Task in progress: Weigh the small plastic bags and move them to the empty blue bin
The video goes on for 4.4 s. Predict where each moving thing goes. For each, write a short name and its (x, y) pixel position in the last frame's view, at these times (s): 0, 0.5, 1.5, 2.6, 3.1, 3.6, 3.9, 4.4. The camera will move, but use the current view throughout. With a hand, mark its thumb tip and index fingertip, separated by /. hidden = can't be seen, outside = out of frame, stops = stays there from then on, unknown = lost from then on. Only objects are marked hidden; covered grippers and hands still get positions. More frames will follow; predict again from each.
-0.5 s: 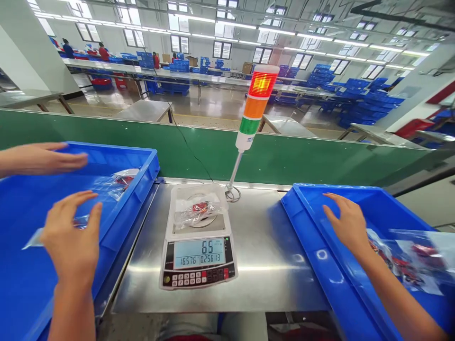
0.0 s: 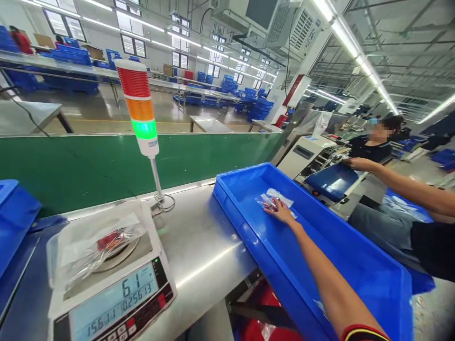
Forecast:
small plastic bag of red parts: (105, 246) (105, 246) (58, 242) hidden hidden hidden hidden hidden
small plastic bag of red parts: (274, 202) (241, 186) (119, 216) (79, 258) (83, 255) hidden hidden hidden
small plastic bag of red parts: hidden hidden (167, 250) (202, 231) (174, 213) (98, 249) (98, 249) (106, 245)
small plastic bag of red parts: hidden hidden (185, 251) (185, 251) (185, 251) (185, 251) (198, 239) (211, 224)
right hand: (267, 208)/(275, 199) (241, 202)/(240, 187) (152, 219)/(140, 213) (206, 231)/(203, 228) (179, 218)/(179, 210) (170, 226)/(165, 214) (207, 247)/(200, 231) (209, 234)/(214, 224)

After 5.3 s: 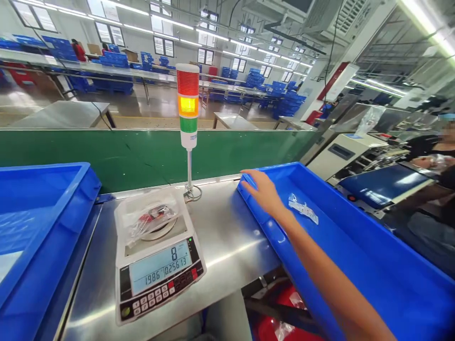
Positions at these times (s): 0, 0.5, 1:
small plastic bag of red parts: (44, 284) outside hidden
small plastic bag of red parts: (304, 208) (302, 210) (290, 184)
right hand: (244, 183)/(241, 173) (305, 215)/(304, 213) (283, 199)/(277, 186)

